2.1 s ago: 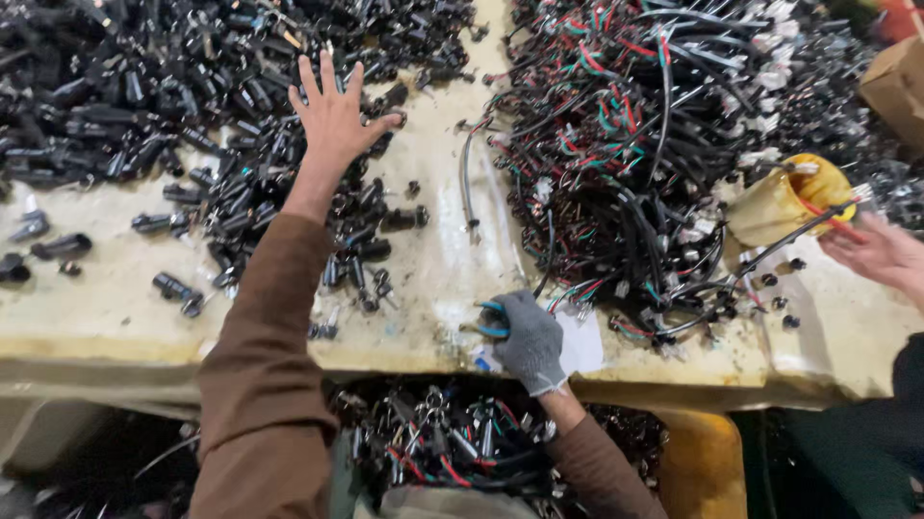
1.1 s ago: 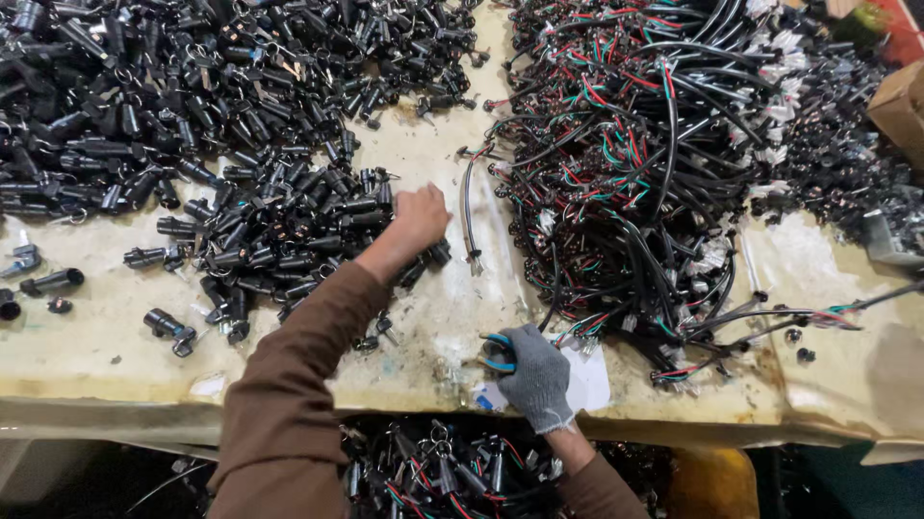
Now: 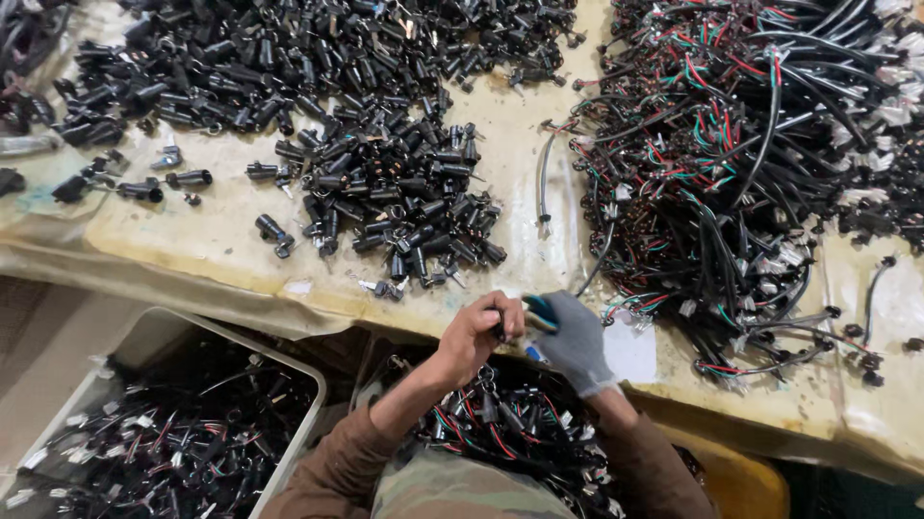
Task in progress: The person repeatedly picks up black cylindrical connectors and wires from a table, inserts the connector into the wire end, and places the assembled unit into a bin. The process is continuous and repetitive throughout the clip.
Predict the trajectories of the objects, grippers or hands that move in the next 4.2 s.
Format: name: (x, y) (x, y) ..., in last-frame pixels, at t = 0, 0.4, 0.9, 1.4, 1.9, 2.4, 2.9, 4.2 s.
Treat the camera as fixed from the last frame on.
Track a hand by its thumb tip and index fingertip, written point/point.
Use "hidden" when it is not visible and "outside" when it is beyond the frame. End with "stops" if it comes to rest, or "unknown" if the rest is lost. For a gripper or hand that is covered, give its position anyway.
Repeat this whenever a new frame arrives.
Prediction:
teal-handled pliers: (537, 313) (562, 366) (638, 395) (633, 339) (608, 239) (526, 304) (529, 311) (632, 384)
black cylindrical connector: (500, 326) (513, 372) (527, 427) (511, 423) hidden hidden hidden hidden
black cable with plug: (596, 265) (546, 278) (561, 327) (562, 380) hidden hidden hidden hidden
black cylindrical connector: hidden hidden hidden hidden hidden (439, 192) (496, 345) (530, 406)
black cable with plug: hidden hidden hidden hidden hidden (566, 244) (569, 254) (538, 323)
left hand: (495, 313)/(506, 328) (534, 397)/(535, 377) (540, 444)/(538, 422) (507, 444)/(523, 434) (489, 309)/(513, 285) (450, 207)/(449, 185) (497, 328)/(507, 336) (534, 436)/(537, 409)
right hand: (534, 318)/(538, 303) (542, 377)/(541, 358) (648, 394)/(613, 400) (592, 320)/(581, 341) (589, 250)/(594, 239) (528, 309)/(525, 298) (526, 309)/(541, 301) (625, 394)/(592, 392)

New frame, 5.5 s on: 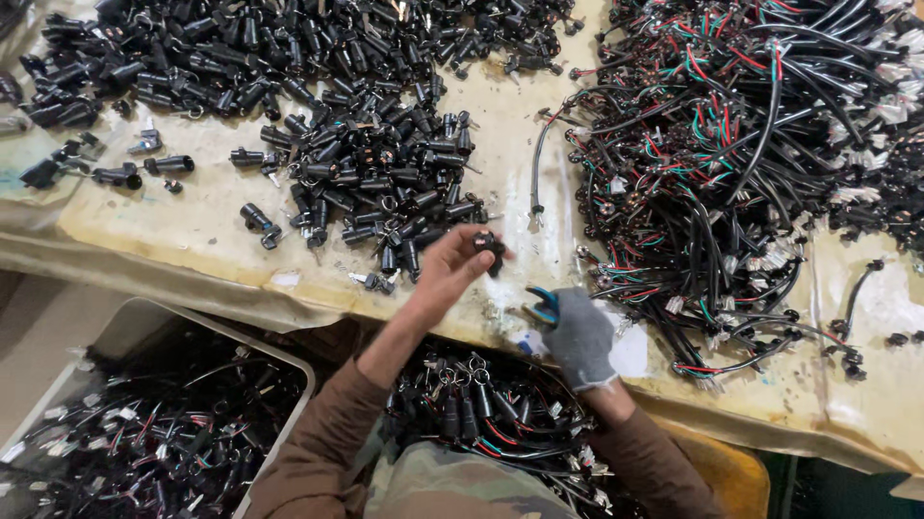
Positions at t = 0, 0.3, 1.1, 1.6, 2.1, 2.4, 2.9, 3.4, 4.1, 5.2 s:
teal-handled pliers: (543, 306) (825, 378) (544, 335) (540, 359) (568, 359) (602, 363) (567, 373) (542, 367) (666, 388) (629, 241)
black cylindrical connector: (489, 249) (489, 315) (499, 345) (498, 369) (499, 355) (503, 353) (512, 373) (503, 382) (524, 396) hidden
black cable with plug: hidden (717, 257) (544, 283) (537, 289) (538, 291) (552, 292) (548, 304) (530, 303) (565, 327) hidden
left hand: (497, 255)/(498, 236) (479, 297)/(497, 315) (512, 362)/(508, 339) (515, 396)/(507, 374) (518, 380)/(518, 359) (523, 380)/(527, 360) (520, 394)/(510, 370) (510, 403)/(491, 377) (535, 404)/(527, 386) (477, 410)/(507, 376)
right hand: (548, 306)/(554, 298) (730, 324)/(726, 331) (513, 343)/(525, 333) (508, 377)/(524, 361) (530, 359)/(540, 348) (539, 366)/(548, 353) (532, 376)/(537, 355) (519, 382)/(529, 363) (624, 376)/(616, 379) (618, 234)/(637, 229)

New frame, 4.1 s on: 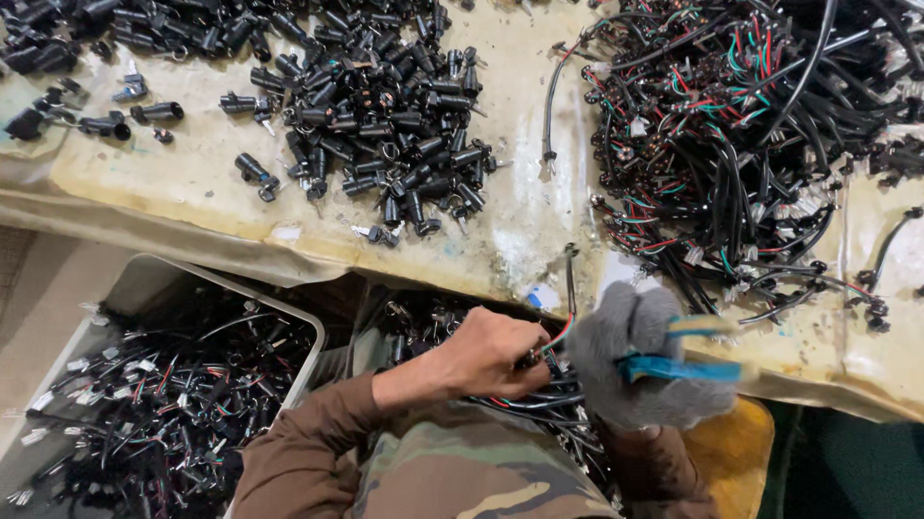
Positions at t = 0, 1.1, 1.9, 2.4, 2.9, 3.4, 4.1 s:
teal-handled pliers: (679, 355) (642, 193) (542, 261) (663, 324) (555, 316) (612, 368) (609, 204)
black cylindrical connector: hidden hidden (494, 234) (519, 282) (501, 329) (526, 375) hidden
black cable with plug: hidden hidden (605, 203) (586, 222) (558, 250) (571, 280) hidden
left hand: (539, 367)/(530, 349) (479, 373)/(510, 339) (507, 235)/(511, 225) (529, 304)/(533, 291) (521, 345)/(515, 323) (558, 396)/(552, 377) (502, 332)/(517, 293)
right hand: (634, 343)/(624, 345) (631, 186)/(652, 180) (542, 269)/(552, 252) (590, 303)/(607, 288) (520, 324)/(539, 305) (554, 354)/(559, 369) (610, 225)/(628, 207)

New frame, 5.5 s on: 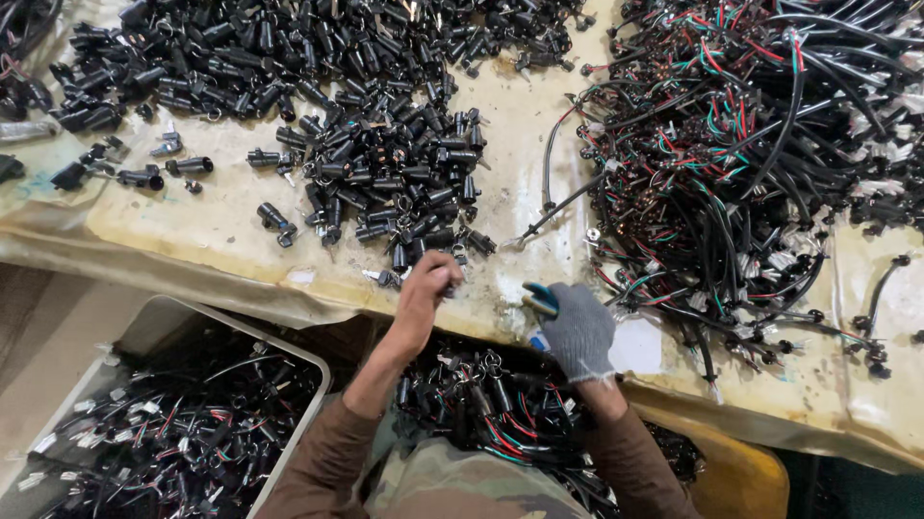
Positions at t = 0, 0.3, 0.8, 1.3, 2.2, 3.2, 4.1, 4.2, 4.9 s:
teal-handled pliers: (540, 300) (537, 292) (617, 361) (565, 330) (557, 340) (547, 296) (603, 346) (673, 375) (611, 198)
black cylindrical connector: (445, 283) (487, 315) (514, 345) (507, 344) (505, 343) (503, 331) (517, 353) (531, 387) hidden
black cable with plug: hidden hidden hidden (502, 292) (498, 287) hidden (562, 291) (561, 310) (560, 442)
left hand: (447, 275)/(458, 280) (503, 334)/(503, 317) (532, 368)/(540, 347) (523, 364)/(514, 349) (526, 360)/(513, 336) (523, 351)/(533, 326) (534, 372)/(525, 355) (543, 397)/(532, 385) (483, 449)/(529, 432)
right hand: (532, 310)/(550, 300) (538, 306)/(548, 288) (562, 351)/(560, 332) (525, 343)/(533, 328) (522, 344)/(524, 335) (536, 296)/(552, 284) (553, 343)/(570, 340) (636, 366)/(623, 373) (587, 200)/(600, 218)

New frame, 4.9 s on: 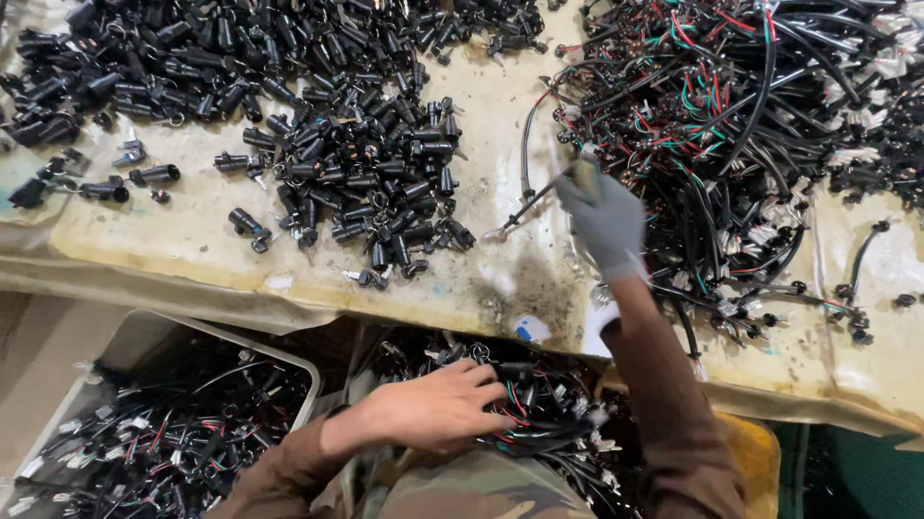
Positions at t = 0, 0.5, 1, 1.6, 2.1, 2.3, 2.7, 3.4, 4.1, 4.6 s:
teal-handled pliers: (583, 180) (597, 289) (569, 240) (552, 289) (531, 291) (539, 293) (555, 357) (660, 389) (572, 246) (519, 284)
black cylindrical connector: hidden hidden hidden (476, 194) (478, 314) (484, 327) (511, 362) (536, 420) hidden hidden
black cable with plug: hidden hidden hidden (665, 245) (611, 236) (610, 238) (557, 271) (528, 333) (530, 425) hidden
black cable with plug: (531, 203) (571, 232) hidden hidden hidden hidden hidden hidden hidden hidden
left hand: (473, 441)/(517, 421) (469, 183)/(458, 142) (479, 221)/(472, 188) (489, 207)/(477, 184) (474, 302)/(487, 310) (487, 324)/(498, 319) (526, 382)/(525, 363) (555, 446)/(545, 422) (468, 446)/(496, 415) (480, 256)/(470, 235)
right hand: (559, 184)/(575, 201) (594, 292)/(604, 278) (554, 242)/(575, 225) (541, 290)/(556, 282) (528, 301)/(535, 289) (532, 291)/(551, 288) (537, 367)/(539, 346) (650, 394)/(609, 415) (567, 243)/(581, 240) (508, 292)/(517, 278)

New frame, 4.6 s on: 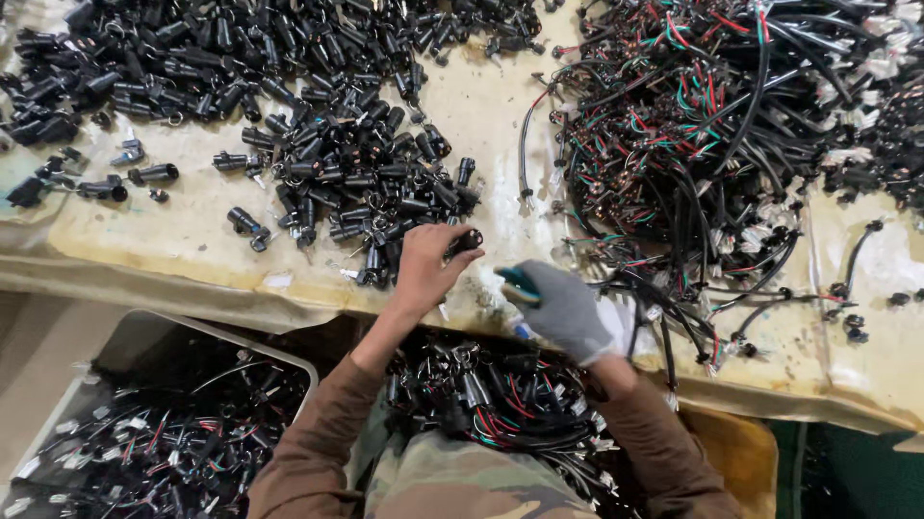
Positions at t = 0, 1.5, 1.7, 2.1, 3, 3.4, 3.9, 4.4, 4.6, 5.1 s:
teal-handled pliers: (518, 287) (525, 352) (533, 329) (628, 351) (702, 274) (579, 242) (679, 234) (539, 291) (540, 300) (542, 300)
black cylindrical connector: (465, 242) (492, 358) (492, 343) (532, 408) hidden hidden hidden hidden hidden hidden
black cable with plug: (624, 288) (533, 272) (539, 270) (556, 312) (547, 425) (538, 430) hidden hidden hidden hidden
black cylindrical connector: hidden hidden hidden hidden hidden hidden (433, 258) (162, 191) (174, 199) (169, 207)
black cable with plug: hidden hidden hidden hidden hidden hidden (618, 178) (604, 227) (604, 233) (604, 235)
left hand: (480, 259)/(471, 237) (512, 386)/(510, 367) (505, 370)/(500, 347) (542, 424)/(531, 401) (481, 445)/(510, 430) (443, 464)/(512, 433) (457, 275)/(455, 256) (208, 181)/(193, 175) (243, 199)/(228, 186) (273, 110)/(256, 103)
right hand: (508, 295)/(517, 281) (511, 368)/(513, 340) (500, 339)/(512, 318) (678, 359)/(610, 374) (686, 281)/(710, 271) (573, 249)/(582, 237) (603, 231)/(594, 228) (537, 298)/(548, 280) (539, 300)/(544, 281) (545, 304)/(546, 283)

